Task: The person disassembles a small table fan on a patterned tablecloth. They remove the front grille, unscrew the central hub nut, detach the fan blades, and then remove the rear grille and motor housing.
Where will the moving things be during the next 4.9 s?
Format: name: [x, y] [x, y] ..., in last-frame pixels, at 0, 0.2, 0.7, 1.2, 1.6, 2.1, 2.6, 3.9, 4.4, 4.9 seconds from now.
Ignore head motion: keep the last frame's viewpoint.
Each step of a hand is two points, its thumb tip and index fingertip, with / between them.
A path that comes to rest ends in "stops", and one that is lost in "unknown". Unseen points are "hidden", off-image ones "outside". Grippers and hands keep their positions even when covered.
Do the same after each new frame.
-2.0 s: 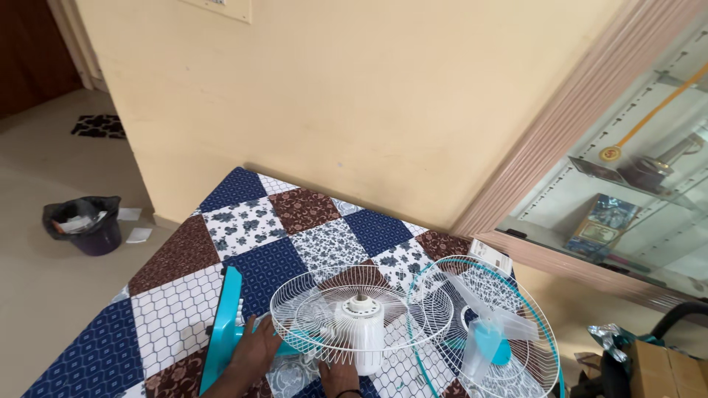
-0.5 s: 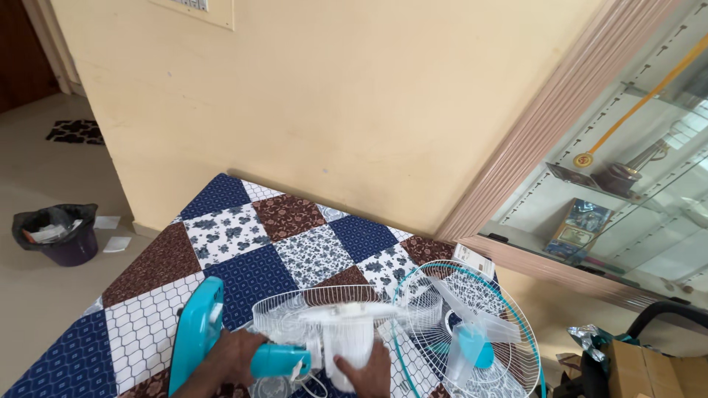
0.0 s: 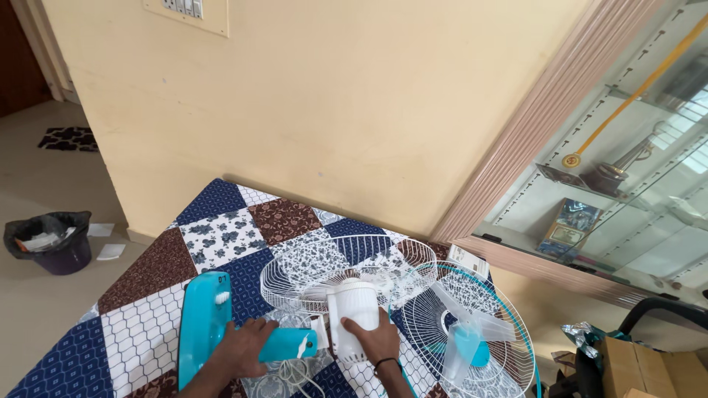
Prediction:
teal and white table fan with rear grille: [353, 317] [352, 314] [355, 300] [353, 282] [349, 284] [352, 290] [354, 291] [359, 298] stops
white wing knob bolt: [303, 346] [303, 346] [303, 346] [303, 346] [243, 272] [244, 283] [259, 278] [247, 277] [248, 281] [268, 288]
left hand: [262, 371]/[274, 324] [271, 372]/[285, 318] [278, 348]/[293, 310] [280, 343]/[293, 305] [278, 338]/[290, 302] [276, 342]/[292, 304] [274, 343]/[291, 302] [275, 344]/[295, 304] stops
right hand: [344, 323]/[374, 311] [345, 317]/[374, 307] [348, 302]/[377, 296] [316, 307]/[329, 296] [297, 317]/[303, 298] [293, 321]/[304, 307] [294, 316]/[304, 308] [306, 326]/[301, 310] [310, 307]/[314, 329] [295, 319]/[312, 328]

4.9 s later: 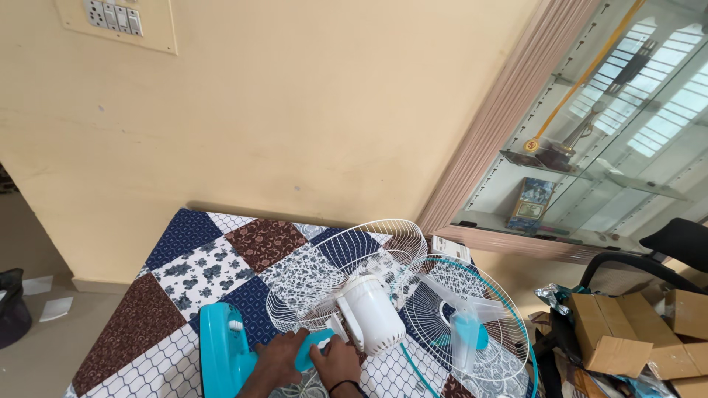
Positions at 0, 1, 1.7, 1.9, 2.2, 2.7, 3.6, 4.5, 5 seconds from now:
white wing knob bolt: [323, 343] [320, 339] [317, 333] [317, 333] [316, 333] [314, 333] [317, 336] [317, 332] [317, 330]
right hand: [311, 348]/[328, 353] [324, 339]/[330, 334] [310, 342]/[324, 336] [317, 341]/[314, 326] [322, 341]/[309, 328] [322, 337]/[322, 319] [324, 333]/[312, 322] [321, 341]/[309, 332] [324, 323]/[333, 319]

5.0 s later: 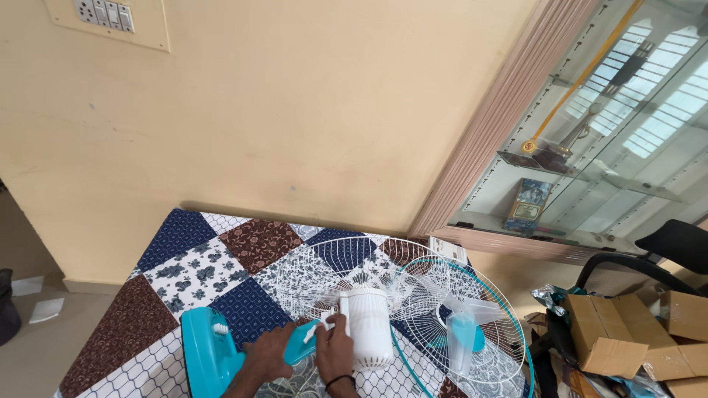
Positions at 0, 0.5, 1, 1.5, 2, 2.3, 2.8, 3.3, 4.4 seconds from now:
right hand: [318, 326]/[327, 322] [302, 336]/[315, 328] [316, 342]/[303, 336] [308, 320]/[323, 318] [303, 333]/[310, 324] [308, 342]/[301, 331] [307, 341]/[297, 326] [302, 326]/[312, 327] [319, 333]/[306, 315]

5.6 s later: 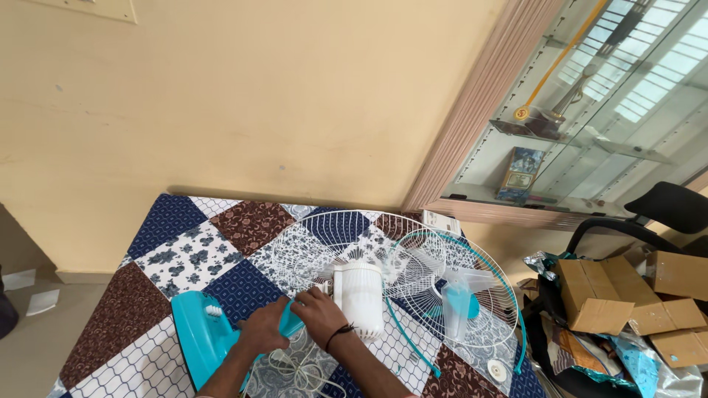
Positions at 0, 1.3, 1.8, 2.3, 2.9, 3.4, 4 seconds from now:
right hand: [308, 314]/[293, 308] [311, 301]/[299, 285] [298, 308]/[302, 295] [313, 309]/[296, 304] [302, 311]/[294, 299] [313, 299]/[304, 283] [301, 310]/[298, 299]

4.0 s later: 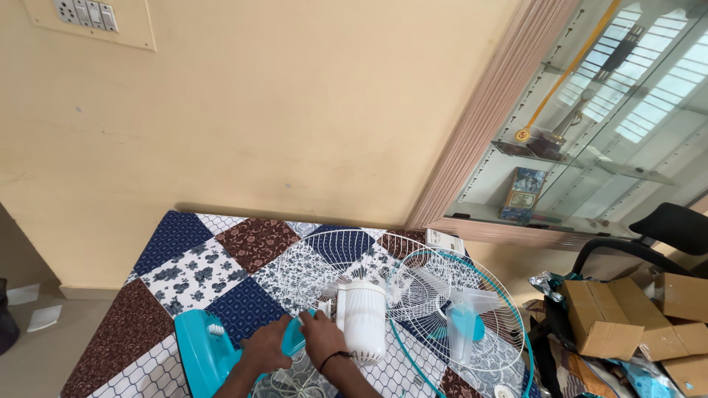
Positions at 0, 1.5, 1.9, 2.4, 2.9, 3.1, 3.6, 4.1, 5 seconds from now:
teal and white table fan with rear grille: [362, 321] [361, 319] [360, 318] [361, 311] [357, 321] [356, 322] [351, 325] [348, 324] [338, 321]
white wing knob bolt: hidden [301, 327] [325, 325] [357, 322] [405, 367] [410, 383] outside outside outside
right hand: [303, 329]/[301, 317] [308, 331]/[300, 325] [308, 322]/[305, 314] [348, 325]/[351, 315] [390, 361]/[404, 355] [395, 378]/[406, 371] outside/[417, 393] outside outside

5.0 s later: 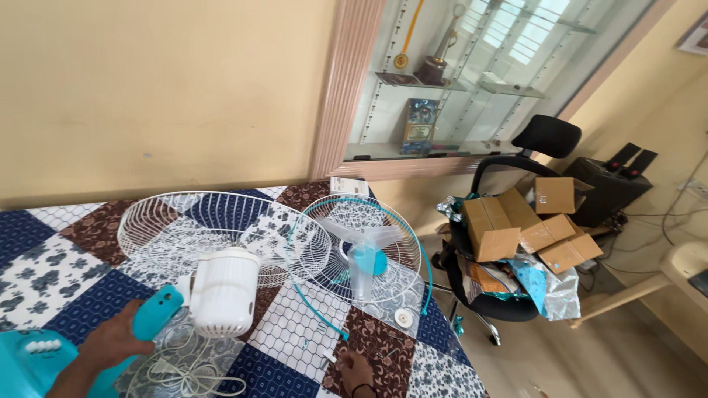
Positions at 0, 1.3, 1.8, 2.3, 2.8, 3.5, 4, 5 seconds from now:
teal and white table fan with rear grille: [225, 292] [230, 295] [233, 293] [231, 289] [232, 278] [241, 277] [263, 297] [264, 305]
left hand: [151, 349]/[145, 306] [154, 352]/[152, 312] [157, 352]/[153, 307] [157, 350]/[148, 307] [161, 352]/[151, 312] [170, 361]/[163, 315] [181, 360]/[187, 322] [180, 370]/[185, 348]
right hand: [341, 362]/[341, 355] [220, 311]/[282, 278] [212, 306]/[261, 285] [212, 305]/[257, 272] [220, 297]/[250, 260] [242, 297]/[266, 255] [263, 318]/[285, 283] [319, 272]/[318, 274]

